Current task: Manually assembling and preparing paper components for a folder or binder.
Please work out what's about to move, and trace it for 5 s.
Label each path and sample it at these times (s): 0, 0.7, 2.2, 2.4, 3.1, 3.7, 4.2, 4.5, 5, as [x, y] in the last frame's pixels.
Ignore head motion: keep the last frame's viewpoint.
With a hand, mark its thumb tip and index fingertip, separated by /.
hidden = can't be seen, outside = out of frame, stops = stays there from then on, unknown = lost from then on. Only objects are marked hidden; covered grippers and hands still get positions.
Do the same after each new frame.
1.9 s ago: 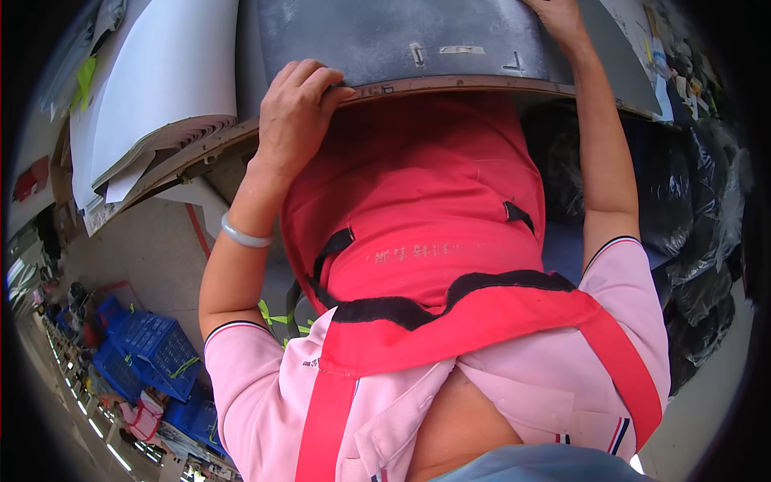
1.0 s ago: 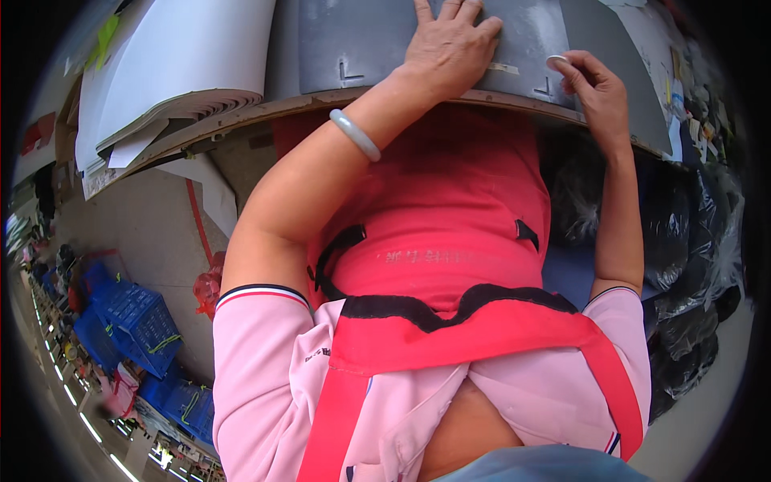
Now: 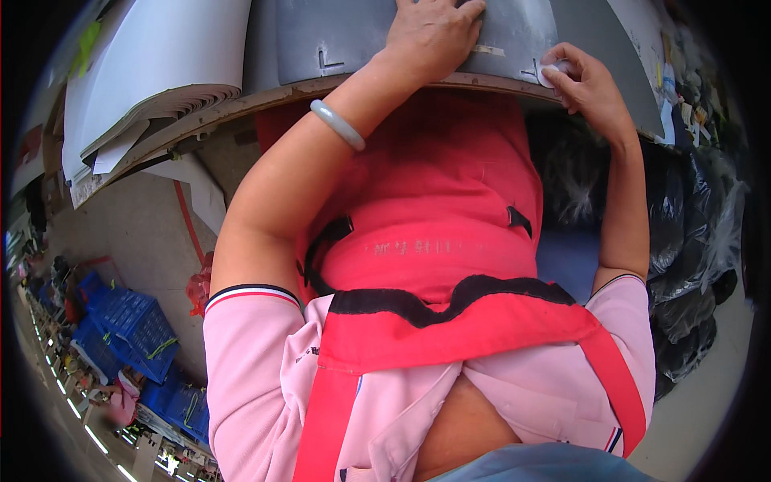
gray slotted template: [410, 14] [410, 14] [410, 14] [410, 14] [410, 14] [410, 14] [410, 14] [410, 14] outside
white tailor's chalk: [551, 75] outside hidden outside [343, 11] [348, 43] [361, 30] outside outside
left hand: [480, 23]/[477, 3] [478, 29]/[480, 6] [487, 34]/[488, 11] [487, 31]/[489, 8] [489, 32]/[490, 10] [492, 30]/[488, 9] [483, 25]/[482, 1] [482, 22]/[481, 9] [502, 87]/[520, 79]
right hand: [547, 65]/[545, 57] outside outside outside outside [342, 54]/[350, 44] [361, 37]/[367, 26] [547, 0]/[554, 2] outside

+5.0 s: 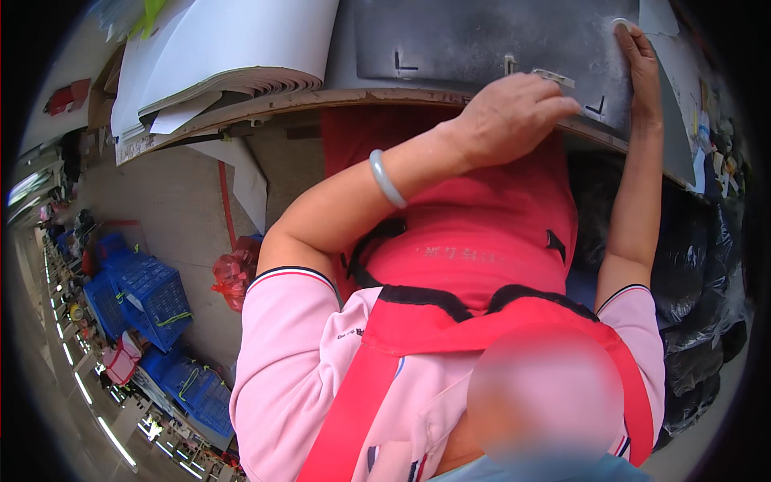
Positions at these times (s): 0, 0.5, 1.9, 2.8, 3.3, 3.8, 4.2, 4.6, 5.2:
gray slotted template: [506, 24] [515, 27] [544, 19] [492, 28] [491, 42] [494, 48] [493, 44] [493, 44] [490, 34]
white tailor's chalk: [620, 23] [617, 30] [648, 78] [596, 26] [591, 34] hidden hidden hidden [598, 31]
gray sheet with white backing: [675, 120] [676, 124] outside [251, 27] stops
left hand: [554, 120]/[570, 114] [468, 91]/[469, 75] unknown
right hand: [615, 35]/[608, 28] [622, 36]/[615, 32] [653, 92]/[633, 75] [599, 30]/[598, 31] [592, 32]/[595, 41] [594, 34]/[597, 42] [589, 30]/[593, 39] [590, 31]/[595, 39] [599, 34]/[598, 34]

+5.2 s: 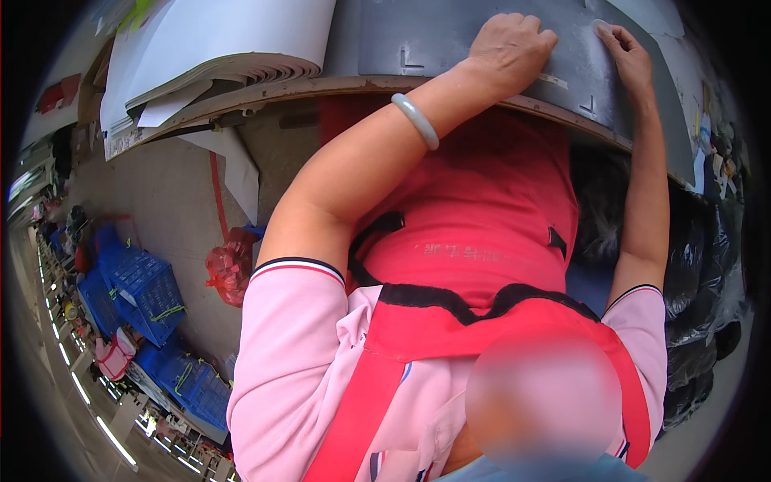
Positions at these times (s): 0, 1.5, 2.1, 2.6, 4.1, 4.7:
white tailor's chalk: [600, 27] [602, 46] outside outside outside [419, 57]
left hand: [543, 49]/[541, 46] [539, 41]/[542, 26] [535, 47]/[543, 32] [538, 47]/[545, 32] [545, 53]/[553, 33] [550, 62]/[554, 27]
right hand: [602, 30]/[600, 30] [600, 48]/[597, 42] outside outside outside [413, 44]/[420, 43]

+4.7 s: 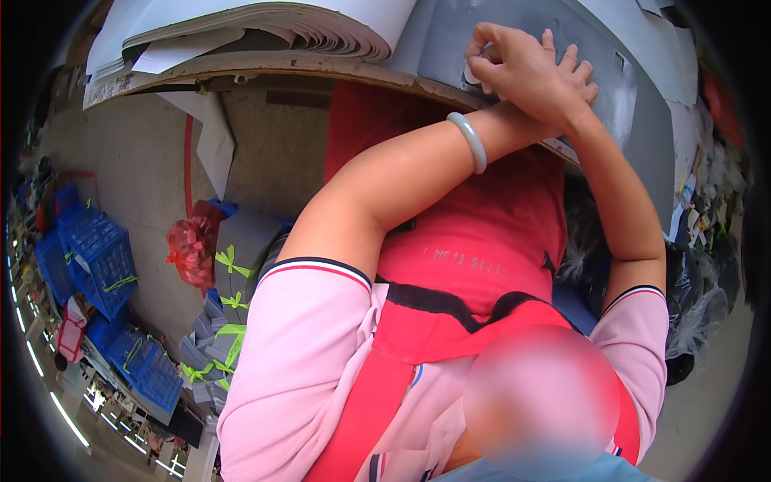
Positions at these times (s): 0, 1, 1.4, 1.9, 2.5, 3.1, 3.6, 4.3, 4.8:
gray slotted template: [534, 39] [534, 39] [538, 47] [546, 48] [546, 55] [534, 47] [602, 55] [587, 64] [542, 52]
white tailor's chalk: [472, 74] [622, 72] [624, 90] [626, 73] hidden hidden [681, 133] [654, 145] [634, 95]
gray sheet with white backing: [653, 145] [653, 145] [653, 145] [675, 187] [680, 190] [673, 194] [688, 188] outside outside
left hand: [579, 109]/[593, 79] [582, 98]/[589, 83] [579, 93]/[590, 82] [521, 113]/[530, 100] [520, 111]/[522, 103] [474, 86]/[500, 76] [644, 163]/[648, 160] unknown
right hand: [471, 59]/[476, 60] [612, 70]/[610, 69] [635, 91]/[627, 89] [632, 77]/[625, 80] [626, 77]/[622, 80] [626, 73]/[620, 76] [682, 137]/[673, 126] [656, 146]/[646, 128] [633, 98]/[625, 95]

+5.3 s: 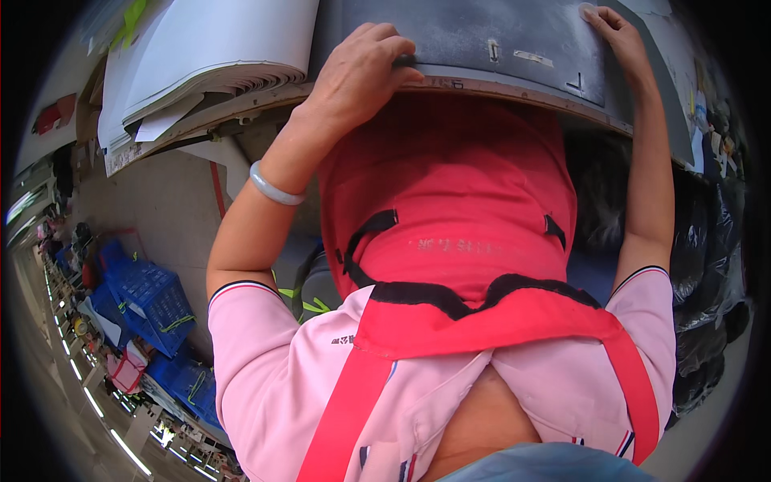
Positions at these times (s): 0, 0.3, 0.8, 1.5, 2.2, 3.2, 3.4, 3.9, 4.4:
white tailor's chalk: [587, 11] [587, 17] [586, 20] [588, 18] [591, 17] [580, 87] [590, 87] [586, 15] outside
left hand: [417, 71]/[409, 50] [417, 74]/[411, 56] [416, 75]/[409, 61] [413, 72]/[409, 59] [529, 60]/[520, 52] [531, 45]/[528, 25] unknown
right hand: [588, 15]/[590, 22] [590, 20]/[595, 29] [588, 20]/[593, 30] [585, 20]/[589, 27] [587, 18]/[587, 22] [582, 93]/[584, 87] [586, 86]/[587, 83] [586, 17]/[584, 13] outside

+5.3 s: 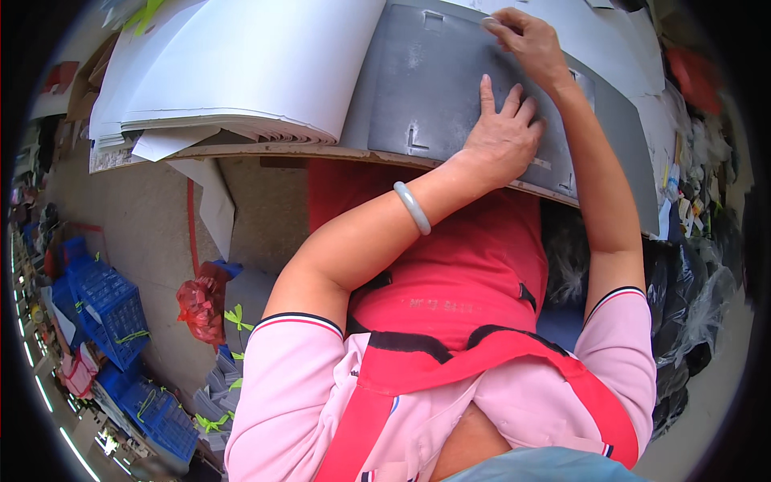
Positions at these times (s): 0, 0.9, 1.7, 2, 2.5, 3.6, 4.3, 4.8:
gray slotted template: [482, 94] [482, 94] [482, 94] [482, 94] [482, 94] [546, 73] [534, 71] [538, 89]
white tailor's chalk: [489, 20] [437, 15] [423, 126] [421, 134] [601, 110] [619, 107] [613, 102] [643, 137]
gray sheet with white backing: [629, 151] [629, 151] [629, 151] [629, 151] [629, 151] [646, 207] [641, 193] [654, 199]
left hand: [535, 140]/[540, 118] [540, 141]/[544, 117] [539, 142]/[546, 113] [542, 142]/[544, 121] [545, 137]/[545, 121] [521, 165]/[515, 151] [512, 152]/[512, 147] [589, 104]/[586, 99]
right hand: [492, 25]/[492, 15] [439, 10]/[446, 13] [424, 127]/[425, 118] [422, 140]/[427, 126] [604, 110]/[607, 108] [624, 113]/[602, 101] [617, 107]/[594, 99] [647, 147]/[633, 132]

